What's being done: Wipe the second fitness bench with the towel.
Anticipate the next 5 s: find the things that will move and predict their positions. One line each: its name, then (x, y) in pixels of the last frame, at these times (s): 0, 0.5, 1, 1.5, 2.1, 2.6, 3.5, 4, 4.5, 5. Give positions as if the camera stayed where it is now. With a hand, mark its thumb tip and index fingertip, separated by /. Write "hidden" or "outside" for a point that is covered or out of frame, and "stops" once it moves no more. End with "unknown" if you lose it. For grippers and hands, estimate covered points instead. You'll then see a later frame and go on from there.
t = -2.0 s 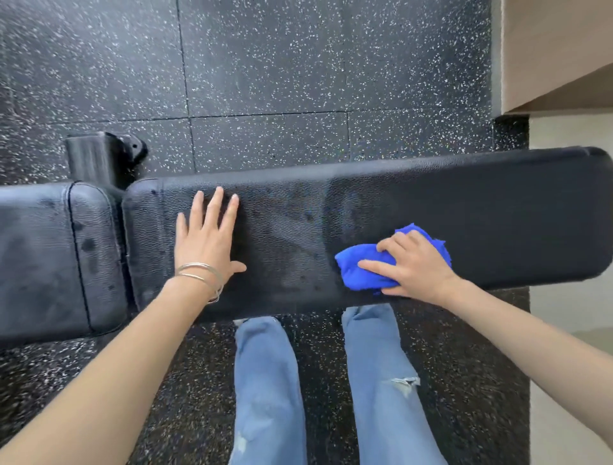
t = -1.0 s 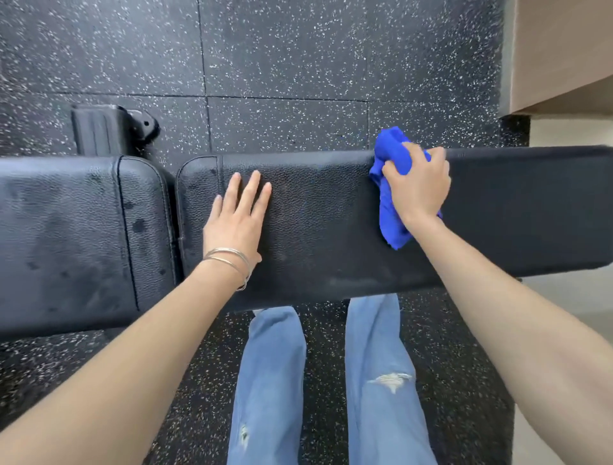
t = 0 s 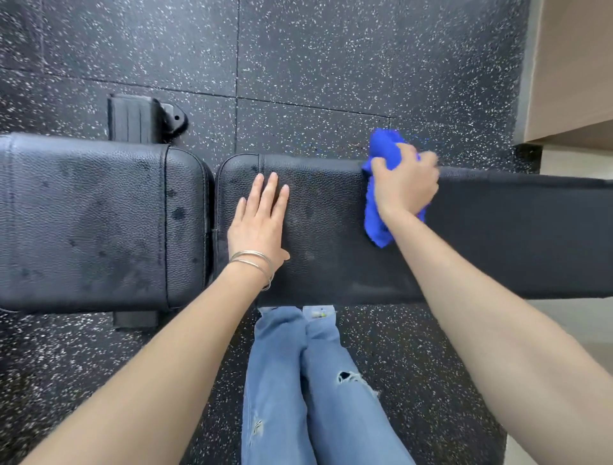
blue towel: (386, 185) (409, 273) (407, 275) (466, 270) (329, 268) (268, 276) (278, 204) (239, 193) (234, 252) (333, 272)
left hand: (288, 252)/(283, 180) (291, 261)/(286, 196) (310, 279)/(294, 213) (291, 283)/(294, 219) (208, 283)/(214, 217) (175, 259)/(178, 176) (175, 241)/(179, 175) (174, 251)/(179, 176) (173, 253)/(179, 177) (162, 286)/(178, 223)
right hand: (384, 159)/(400, 149) (407, 287)/(411, 265) (394, 277)/(410, 261) (465, 272)/(473, 253) (317, 268)/(336, 251) (263, 294)/(266, 265) (266, 196)/(280, 177) (225, 181)/(239, 156) (219, 270)/(227, 245) (327, 273)/(338, 252)

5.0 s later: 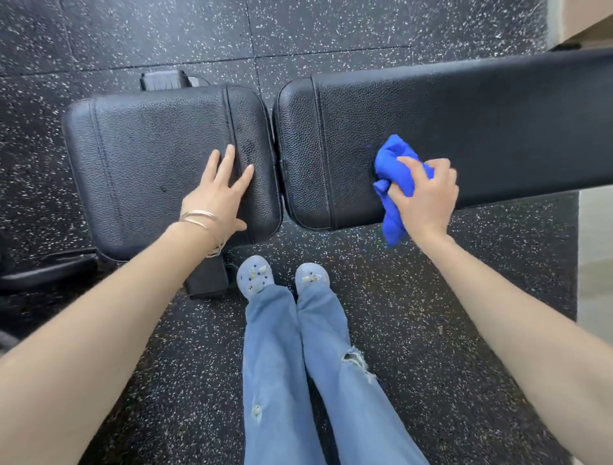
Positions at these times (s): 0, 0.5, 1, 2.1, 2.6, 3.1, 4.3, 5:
blue towel: (399, 184) (298, 196) (253, 119) (222, 129) (233, 171) (131, 130) (96, 211) (153, 255)
left hand: (244, 222)/(248, 160) (235, 227)/(236, 158) (184, 226)/(154, 145) (185, 225)/(155, 143) (152, 217)/(147, 154) (85, 219)/(101, 178) outside/(30, 151) (71, 181)/(64, 128)
right hand: (394, 185)/(401, 164) (286, 207)/(286, 177) (232, 103)/(243, 78) (204, 110)/(213, 82) (224, 161)/(228, 133) (100, 105)/(119, 84) (88, 215)/(87, 189) (150, 268)/(138, 242)

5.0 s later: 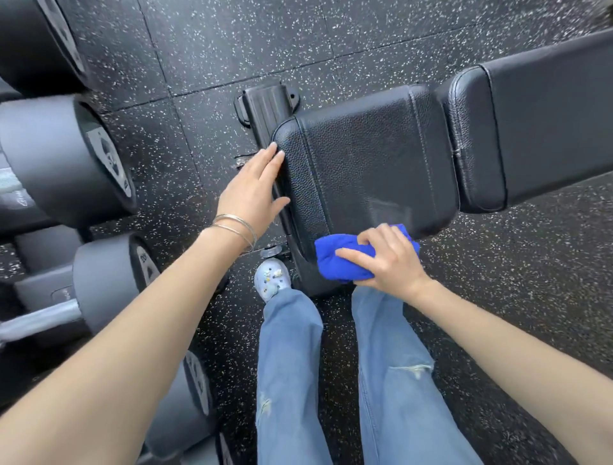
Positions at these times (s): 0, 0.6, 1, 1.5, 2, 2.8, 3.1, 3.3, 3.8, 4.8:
blue towel: (358, 255) (330, 237) (445, 203) (403, 190) (445, 215) (487, 169) (464, 142) (472, 180) (562, 213) hidden
left hand: (284, 197)/(276, 148) (294, 204)/(288, 143) (314, 199)/(287, 142) (325, 184)/(314, 136) (395, 184)/(392, 128) (430, 189)/(428, 132) (429, 188)/(426, 132) (429, 188)/(426, 134) (503, 206)/(499, 148) unknown
right hand: (354, 268)/(344, 245) (318, 250)/(328, 222) (455, 187)/(469, 176) (393, 187)/(400, 163) (440, 219)/(436, 195) (485, 165)/(484, 142) (454, 135)/(459, 114) (464, 188)/(467, 168) (544, 214)/(537, 188) unknown

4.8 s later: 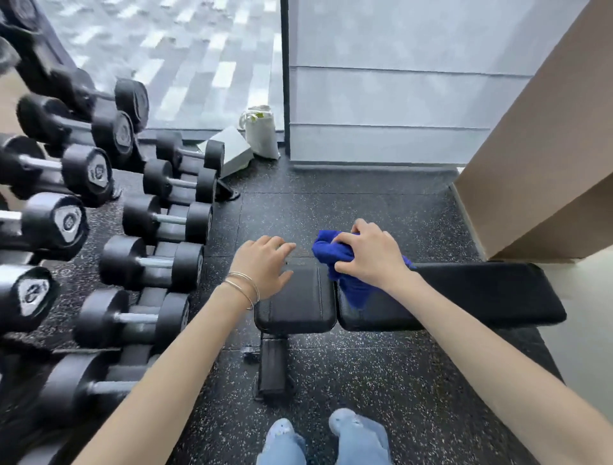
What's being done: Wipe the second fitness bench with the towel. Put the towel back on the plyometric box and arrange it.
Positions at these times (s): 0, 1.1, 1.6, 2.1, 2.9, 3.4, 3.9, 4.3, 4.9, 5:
blue towel: (349, 262) (279, 386) outside hidden hidden hidden hidden hidden hidden hidden
left hand: (295, 266)/(294, 238) (230, 464)/(191, 446) outside unknown
right hand: (335, 264)/(335, 246) (273, 408)/(242, 391) outside unknown

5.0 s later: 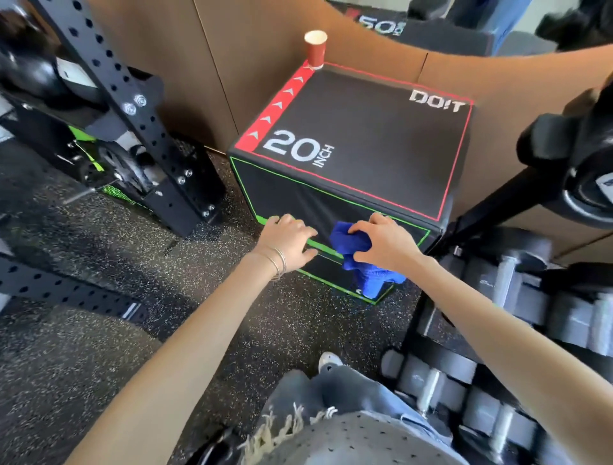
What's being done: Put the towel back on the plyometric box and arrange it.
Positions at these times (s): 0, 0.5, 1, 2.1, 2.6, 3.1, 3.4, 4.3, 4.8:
blue towel: (362, 257) (372, 194) (362, 168) (369, 170) (382, 130) (383, 121) (372, 159) (374, 144) (375, 146)
left hand: (317, 247)/(315, 229) (339, 191)/(340, 178) (332, 149)/(338, 141) (354, 143)/(359, 142) (372, 101)/(377, 98) (362, 104)/(370, 96) (356, 136)/(359, 138) (351, 175)/(354, 158) (354, 161)/(362, 163)
right hand: (355, 252)/(349, 229) (365, 188)/(362, 171) (360, 159)/(360, 144) (384, 148)/(386, 148) (388, 136)/(393, 130) (410, 112)/(404, 114) (397, 146)/(395, 147) (391, 174)/(385, 164) (399, 172)/(390, 174)

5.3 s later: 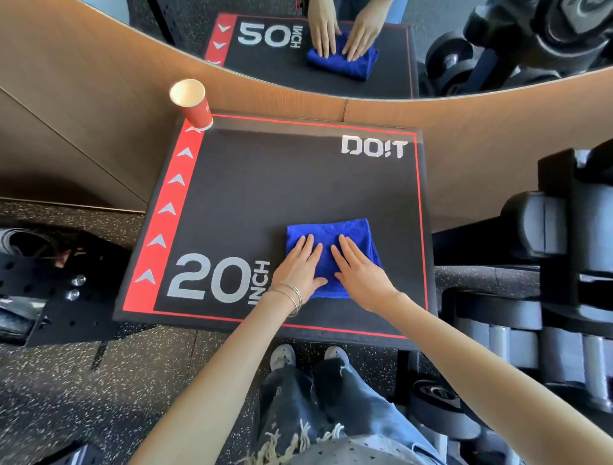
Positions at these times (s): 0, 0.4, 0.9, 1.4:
blue towel: (330, 256) (352, 229) (369, 183) (377, 154)
left hand: (326, 273)/(316, 237) (345, 240)/(343, 203) (365, 193)/(362, 159) (374, 164)/(371, 133)
right hand: (336, 273)/(339, 244) (359, 236)/(362, 209) (379, 186)/(379, 164) (386, 156)/(385, 135)

